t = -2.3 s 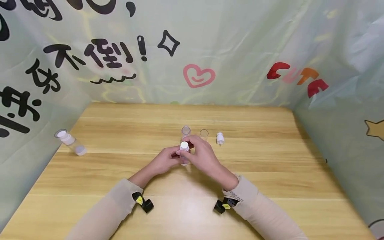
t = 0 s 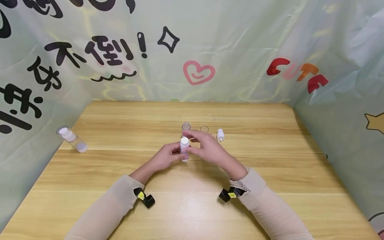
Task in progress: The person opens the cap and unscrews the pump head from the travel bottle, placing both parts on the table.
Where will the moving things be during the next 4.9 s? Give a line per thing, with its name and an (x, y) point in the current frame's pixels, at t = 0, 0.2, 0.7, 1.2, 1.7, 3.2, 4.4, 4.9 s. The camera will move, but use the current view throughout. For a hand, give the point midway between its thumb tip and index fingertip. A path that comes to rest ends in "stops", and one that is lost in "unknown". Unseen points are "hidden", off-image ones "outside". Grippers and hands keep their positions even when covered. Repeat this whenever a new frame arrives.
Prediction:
white pump head: (185, 143) (185, 143) (184, 143) (185, 143) (184, 142) (190, 138) (209, 135) (214, 138)
right hand: (185, 141) (184, 140) (181, 144) (183, 144) (184, 145) (190, 140) (208, 138) (214, 141)

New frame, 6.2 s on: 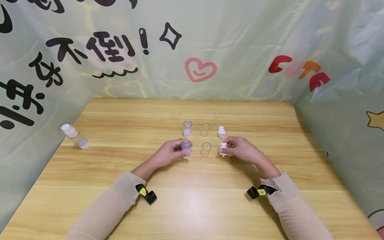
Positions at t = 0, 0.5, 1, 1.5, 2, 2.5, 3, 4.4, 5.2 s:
left hand: (193, 150) (193, 150) (193, 150) (193, 150) (193, 149) (192, 149) (190, 149) (171, 143) (136, 140)
right hand: (224, 151) (226, 152) (226, 151) (227, 150) (227, 150) (230, 150) (231, 150) (229, 143) (219, 136)

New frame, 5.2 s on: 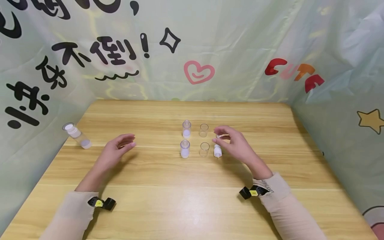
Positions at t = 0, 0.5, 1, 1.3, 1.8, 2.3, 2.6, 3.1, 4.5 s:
capped clear pump bottle: (77, 135) (77, 135) (77, 135) (77, 135) (77, 135) (77, 136) (78, 136) (84, 137) (107, 147)
left hand: (136, 140) (111, 143) (88, 148) (79, 147) (70, 137) (85, 135) (88, 136) (93, 138) (117, 150)
right hand: (217, 136) (207, 133) (193, 133) (185, 133) (174, 136) (166, 140) (162, 142) (154, 145) (136, 149)

